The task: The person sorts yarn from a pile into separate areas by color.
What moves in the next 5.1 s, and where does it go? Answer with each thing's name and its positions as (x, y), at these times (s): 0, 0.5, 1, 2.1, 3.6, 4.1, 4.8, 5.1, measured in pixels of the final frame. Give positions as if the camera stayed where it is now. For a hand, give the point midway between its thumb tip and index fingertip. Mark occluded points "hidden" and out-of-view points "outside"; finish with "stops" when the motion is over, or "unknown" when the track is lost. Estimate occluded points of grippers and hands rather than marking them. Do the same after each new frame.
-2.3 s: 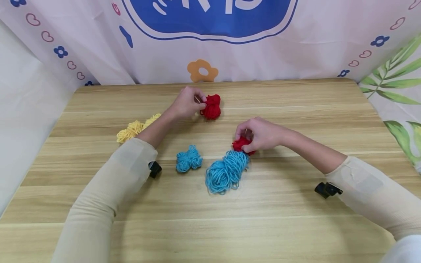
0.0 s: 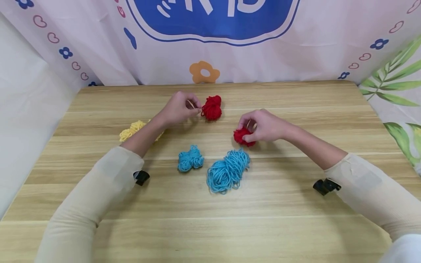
small red yarn bundle: (244, 137) (243, 131) (241, 125) (236, 113) (232, 106) (232, 105) (229, 107) (228, 108)
left hand: (195, 111) (195, 118) (196, 122) (196, 127) stops
right hand: (236, 135) (235, 129) (234, 124) (228, 112) (225, 103) stops

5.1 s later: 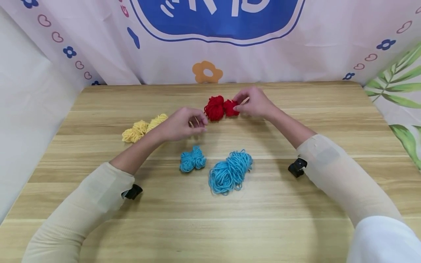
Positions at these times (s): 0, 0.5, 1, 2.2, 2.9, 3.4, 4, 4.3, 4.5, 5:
left hand: (201, 129) (201, 130) (201, 131) (201, 138) (198, 137) (195, 139) (194, 142) (195, 142) stops
right hand: (228, 105) (230, 107) (236, 109) (240, 126) (237, 136) (237, 142) (235, 147) (233, 153) (234, 159) (237, 160)

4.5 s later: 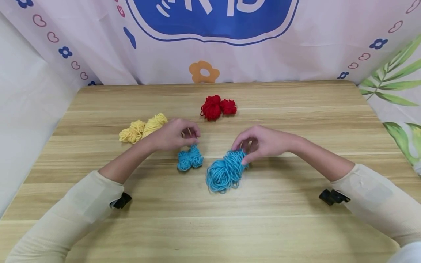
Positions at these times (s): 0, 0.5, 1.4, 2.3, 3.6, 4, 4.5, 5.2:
large blue yarn bundle: (226, 172) (226, 171) (231, 161) (240, 137) (256, 119) (262, 114) (269, 112) (277, 108)
right hand: (231, 158) (234, 159) (240, 147) (250, 127) (268, 112) (273, 109) (279, 106) (287, 103)

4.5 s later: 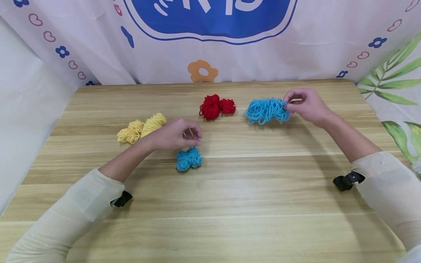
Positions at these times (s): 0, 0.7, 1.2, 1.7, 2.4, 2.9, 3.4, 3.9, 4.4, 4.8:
large blue yarn bundle: (268, 111) (276, 108) (283, 105) stops
small blue yarn bundle: (189, 159) (189, 159) (189, 159) (189, 159) (189, 159) (189, 159) (191, 158) (194, 157) (194, 155) (199, 151)
left hand: (195, 143) (194, 146) (195, 146) (195, 149) (193, 155) (191, 158) (190, 157) (193, 153) (194, 152) (199, 146)
right hand: (278, 106) (286, 102) (294, 103) (295, 108) stops

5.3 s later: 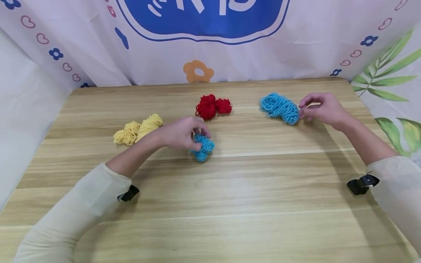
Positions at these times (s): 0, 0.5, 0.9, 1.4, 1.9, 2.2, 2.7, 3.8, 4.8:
small blue yarn bundle: (203, 147) (208, 144) (212, 142) (220, 140) (227, 137) (231, 135) (237, 132) (250, 127) (262, 125)
left hand: (200, 143) (204, 141) (208, 138) (216, 136) (224, 134) (228, 131) (234, 127) (245, 122) (257, 120)

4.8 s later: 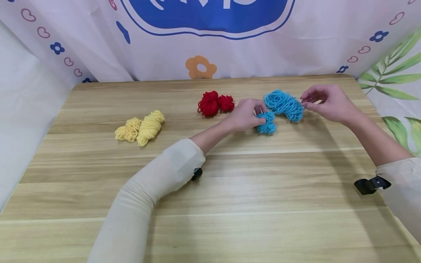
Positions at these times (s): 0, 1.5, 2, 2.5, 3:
small blue yarn bundle: (266, 123) (272, 117) stops
left hand: (260, 118) (263, 110) stops
right hand: (296, 102) (292, 106) (289, 106) (284, 108) unknown

